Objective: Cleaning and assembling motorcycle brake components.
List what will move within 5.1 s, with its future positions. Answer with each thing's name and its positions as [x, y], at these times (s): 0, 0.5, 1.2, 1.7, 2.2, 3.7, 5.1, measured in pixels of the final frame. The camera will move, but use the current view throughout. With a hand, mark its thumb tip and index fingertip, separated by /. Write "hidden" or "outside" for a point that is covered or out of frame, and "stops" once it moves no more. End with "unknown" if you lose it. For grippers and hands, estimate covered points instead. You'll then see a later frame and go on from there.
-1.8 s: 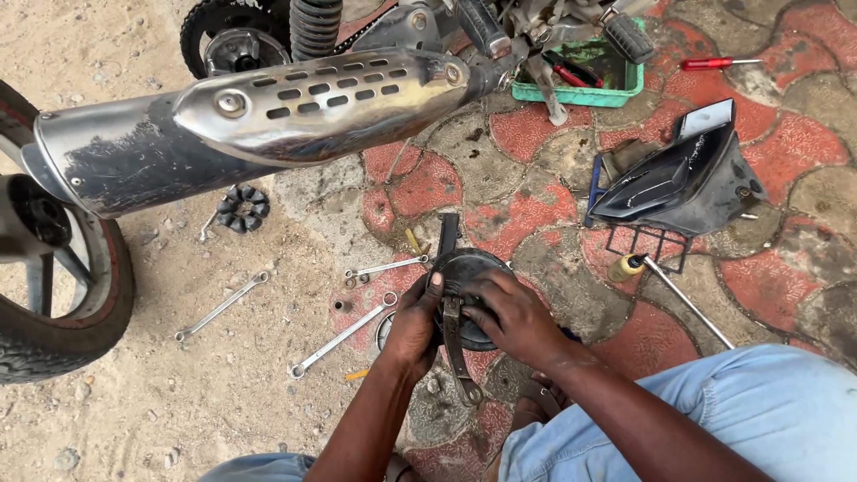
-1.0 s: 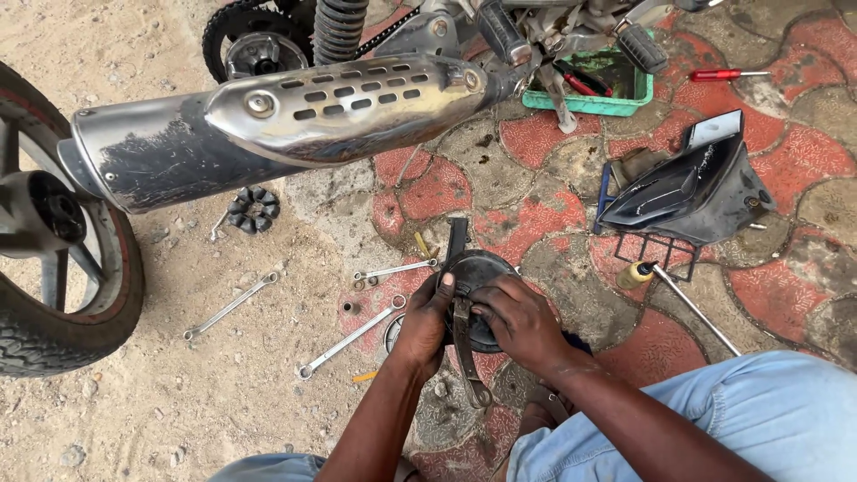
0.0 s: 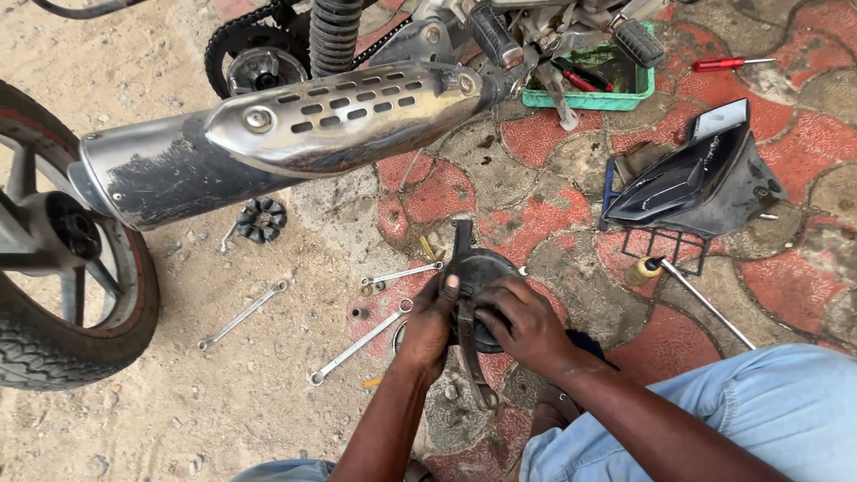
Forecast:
dark round brake backing plate with lever arm: [482, 299] [482, 293] [486, 294] [482, 308] [464, 301] [497, 322] [492, 334]
left hand: [450, 275]/[462, 272] [457, 274]/[462, 259] [453, 274]/[473, 269] [457, 280]/[476, 285] [469, 276]/[455, 268] [436, 299]/[457, 299] [456, 309]/[441, 298]
right hand: [479, 317]/[480, 297] [481, 314]/[481, 292] [499, 314]/[479, 294] [489, 320]/[476, 299] [521, 328]/[518, 288] [456, 353]/[453, 354] [478, 380]/[474, 389]

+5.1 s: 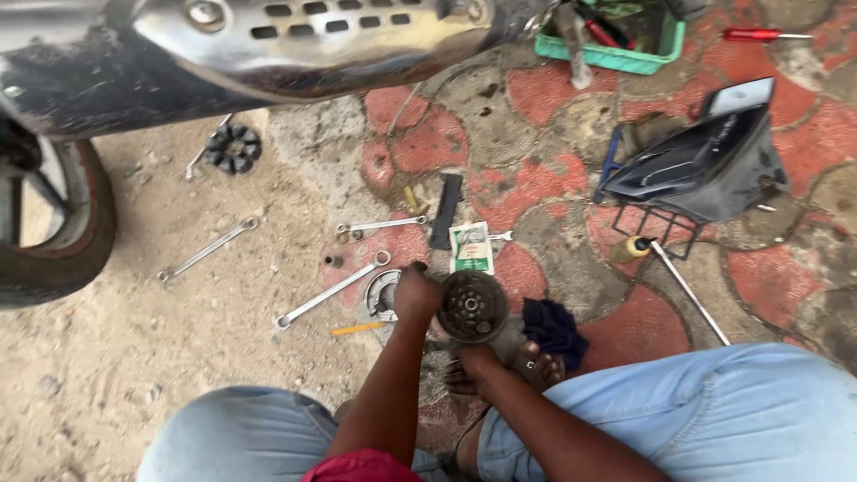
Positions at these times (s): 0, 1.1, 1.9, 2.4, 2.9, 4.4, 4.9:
dark round brake backing plate with lever arm: [471, 307] [475, 341] stops
pair of silver curved brake shoes: [387, 295] [417, 279] [528, 333] [500, 342] [511, 350] [503, 353] [517, 354]
left hand: [438, 278]/[423, 265] [406, 285]/[404, 277] [515, 313]/[506, 287] [453, 296]/[468, 283] [477, 300]/[489, 293] [494, 312]/[485, 295] [494, 304]/[506, 300]
right hand: [454, 351]/[449, 359] [446, 308]/[444, 308] [550, 293]/[537, 286] [544, 301]/[533, 304] [535, 314]/[528, 297] [531, 328]/[524, 312] [518, 312]/[516, 301]

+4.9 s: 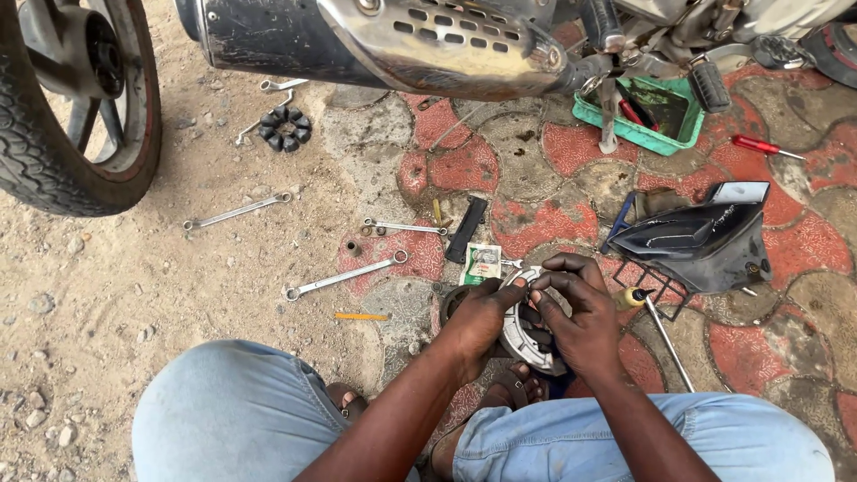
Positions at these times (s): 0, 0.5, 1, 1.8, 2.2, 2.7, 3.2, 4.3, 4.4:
pair of silver curved brake shoes: [536, 321] [520, 316] [520, 307] [517, 302] [523, 309] [523, 320] [513, 308] [510, 336] [510, 335]
left hand: [519, 282]/[522, 288] [509, 273]/[487, 275] [498, 264]/[515, 275] [520, 282]/[520, 269] [528, 299]/[522, 267] [529, 280]/[530, 290] [506, 268]/[510, 274] [532, 311]/[521, 305] [533, 311]/[521, 304]
right hand: [535, 296]/[536, 286] [532, 306]/[527, 283] [549, 284]/[535, 283] [549, 281]/[517, 294] [547, 281]/[513, 295] [548, 281]/[523, 286] [517, 319]/[521, 305] [510, 360]/[516, 363] [512, 360]/[516, 363]

